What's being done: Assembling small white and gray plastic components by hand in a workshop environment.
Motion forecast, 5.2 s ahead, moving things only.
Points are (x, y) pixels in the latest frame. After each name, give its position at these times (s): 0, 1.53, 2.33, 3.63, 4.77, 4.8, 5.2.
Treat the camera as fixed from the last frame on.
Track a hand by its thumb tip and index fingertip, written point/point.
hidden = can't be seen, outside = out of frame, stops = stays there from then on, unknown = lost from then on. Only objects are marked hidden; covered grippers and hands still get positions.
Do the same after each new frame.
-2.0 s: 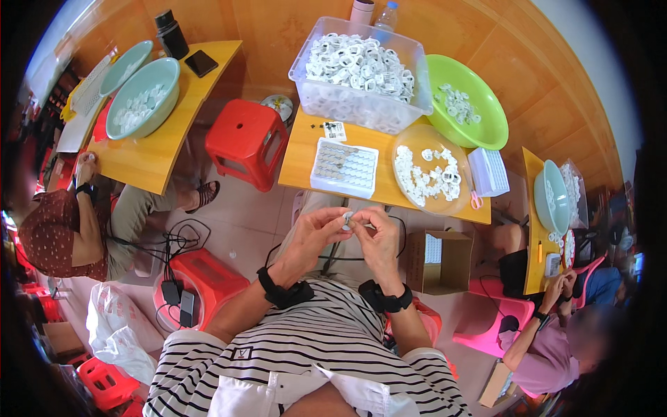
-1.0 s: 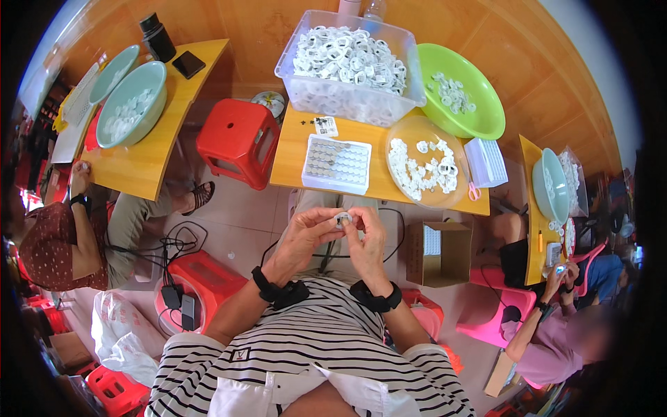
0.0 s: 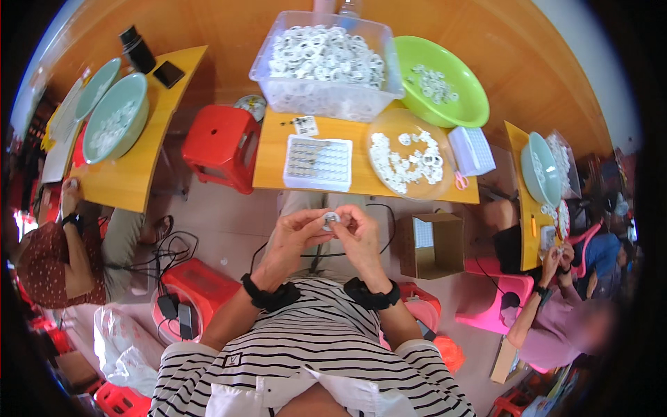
small white plastic cover: hidden (400, 159) (387, 175) (327, 222) (330, 226) (329, 226) (335, 217)
right hand: (331, 221)/(333, 217) (404, 160)/(404, 158) (390, 179)/(388, 167) (335, 224)/(330, 216) (335, 228)/(332, 220) (335, 228)/(332, 220) (343, 219)/(343, 213)

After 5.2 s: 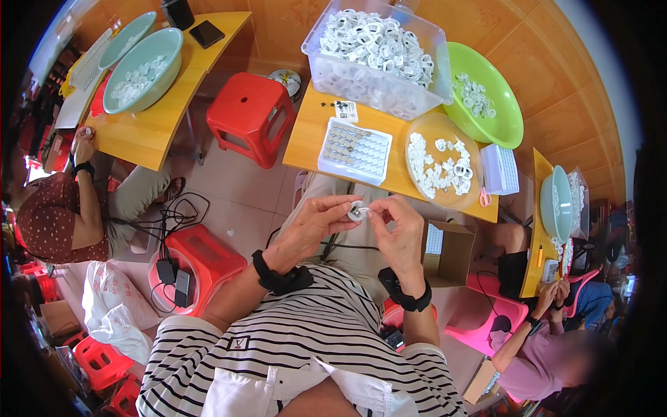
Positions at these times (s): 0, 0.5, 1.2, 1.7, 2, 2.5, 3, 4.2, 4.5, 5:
right hand: (371, 214)/(373, 208) (366, 218)/(364, 212) (360, 219)/(362, 209) (360, 213)/(370, 205) (360, 215)/(365, 207) (360, 214)/(364, 209) (356, 215)/(362, 213) (355, 218)/(357, 213) (355, 216)/(358, 214) (359, 211)/(366, 199)

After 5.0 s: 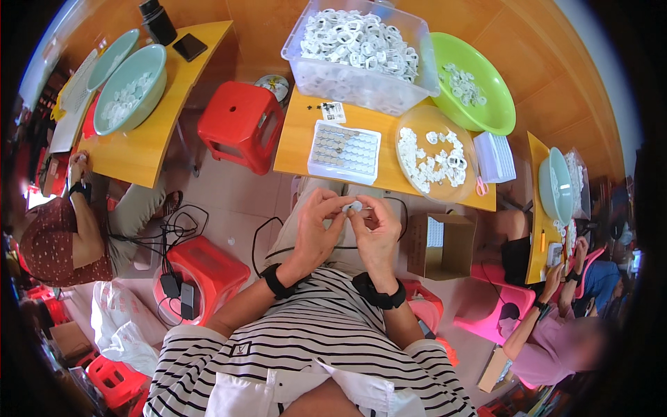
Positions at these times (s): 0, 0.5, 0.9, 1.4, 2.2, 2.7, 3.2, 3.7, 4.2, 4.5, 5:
round white plastic housing: (353, 207) (354, 207) (351, 207) (355, 198) (483, 106) hidden hidden hidden hidden hidden hidden
small white plastic cover: (353, 206) (354, 207) (351, 207) (355, 198) (483, 106) hidden hidden hidden hidden hidden hidden
round white plastic housing: hidden hidden hidden hidden hidden (435, 163) (378, 195) (363, 208) (351, 220) (333, 202) (318, 188)
left hand: (344, 216)/(350, 197) (342, 219)/(352, 201) (341, 215)/(349, 199) (349, 205)/(352, 193) (355, 212)/(358, 199) (342, 205)/(345, 199) (350, 198)/(362, 198) (353, 207)/(361, 202) (344, 211)/(354, 209) (322, 195)/(333, 191) (307, 182)/(318, 176)
right hand: (353, 212)/(359, 199) (353, 212)/(356, 196) (351, 210)/(353, 197) (359, 208)/(365, 202) (490, 118)/(491, 115) (437, 166)/(438, 159) (394, 205)/(393, 197) (376, 214)/(375, 205) (359, 212)/(355, 204) (348, 186)/(348, 178) (343, 166)/(347, 163)

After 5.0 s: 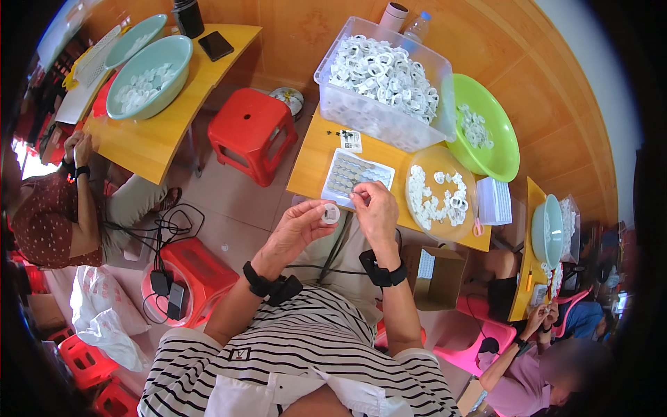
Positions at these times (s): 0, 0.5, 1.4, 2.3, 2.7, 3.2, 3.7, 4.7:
round white plastic housing: (329, 214) (340, 218) (352, 227) (350, 236) (348, 231) (350, 222) (343, 222) (340, 222)
silver button battery: (352, 191) (345, 219) (357, 225) hidden hidden (350, 223) (343, 223) (340, 223)
left hand: (320, 207)/(331, 203) (331, 212)/(338, 209) (341, 218)/(352, 220) (346, 229)/(353, 228) (344, 224)/(351, 224) (339, 215)/(348, 215) (332, 214)/(341, 214) (329, 216)/(339, 215)
right hand: (354, 195)/(358, 192) (350, 223)/(352, 216) (365, 228)/(367, 224) (358, 238)/(360, 236) (354, 238)/(357, 233) (363, 238)/(362, 219) (381, 175)/(380, 165) (365, 211)/(364, 204)

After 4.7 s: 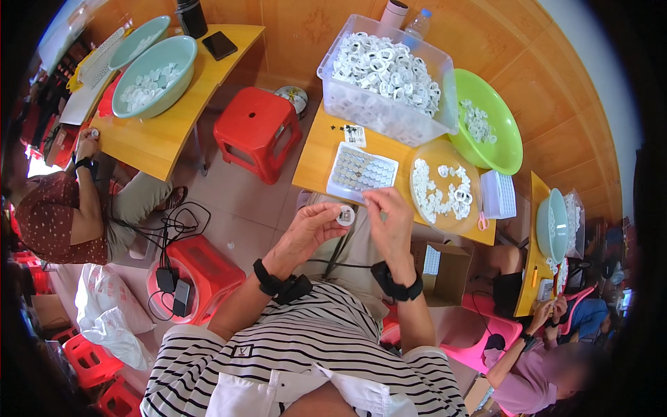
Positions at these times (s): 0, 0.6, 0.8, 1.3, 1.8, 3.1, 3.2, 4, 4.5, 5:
round white plastic housing: (345, 215) (350, 230) (351, 228) (356, 230) (353, 234) (362, 234) (362, 237) (367, 229) (358, 234) (362, 235)
silver button battery: (364, 195) (356, 219) (354, 227) (358, 231) hidden hidden hidden hidden hidden hidden
left hand: (334, 209)/(343, 208) (346, 218)/(355, 218) (347, 219)/(354, 220) (351, 220)/(359, 222) (349, 222)/(356, 225) (358, 224)/(367, 228) (360, 228)/(368, 231) (361, 233)/(366, 223) (352, 230)/(358, 228) (355, 223)/(369, 219)
right hand: (369, 203)/(368, 195) (361, 238)/(355, 221) (361, 232)/(361, 221) (366, 232)/(367, 227) (363, 239)/(360, 229) (365, 238)/(371, 229) (363, 239)/(369, 229) (367, 238)/(374, 229) (361, 240)/(367, 234) (365, 238)/(368, 229)

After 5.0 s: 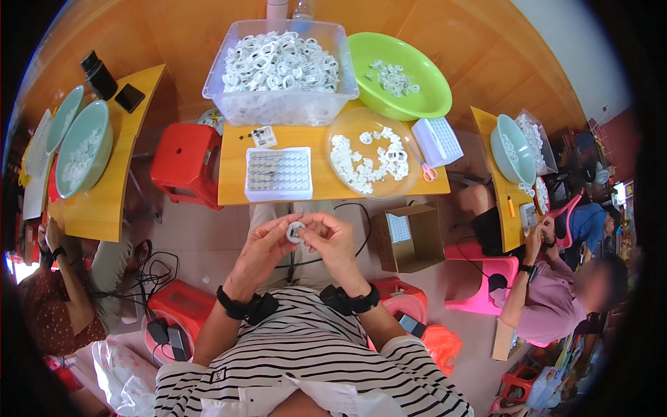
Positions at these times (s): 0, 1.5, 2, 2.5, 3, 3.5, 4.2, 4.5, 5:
round white plastic housing: (296, 231) (295, 228) (293, 233) (294, 226) (291, 228) (293, 230) (298, 227) (298, 224) (406, 88)
small white plastic cover: hidden (304, 225) (293, 231) (295, 225) (292, 226) (293, 230) (298, 227) (298, 224) (406, 88)
left hand: (283, 222)/(298, 214) (279, 220)/(295, 216) (283, 220)/(297, 218) (288, 222)/(295, 214) (290, 225)/(291, 220) (290, 227)/(289, 225) (294, 238)/(294, 214) (294, 236)/(292, 214) (293, 238)/(294, 228)
right hand: (300, 232)/(300, 223) (311, 226)/(307, 218) (299, 228)/(296, 221) (304, 227)/(305, 217) (295, 227)/(299, 223) (295, 229)/(298, 228) (302, 223)/(303, 218) (304, 221)/(305, 216) (423, 101)/(424, 95)

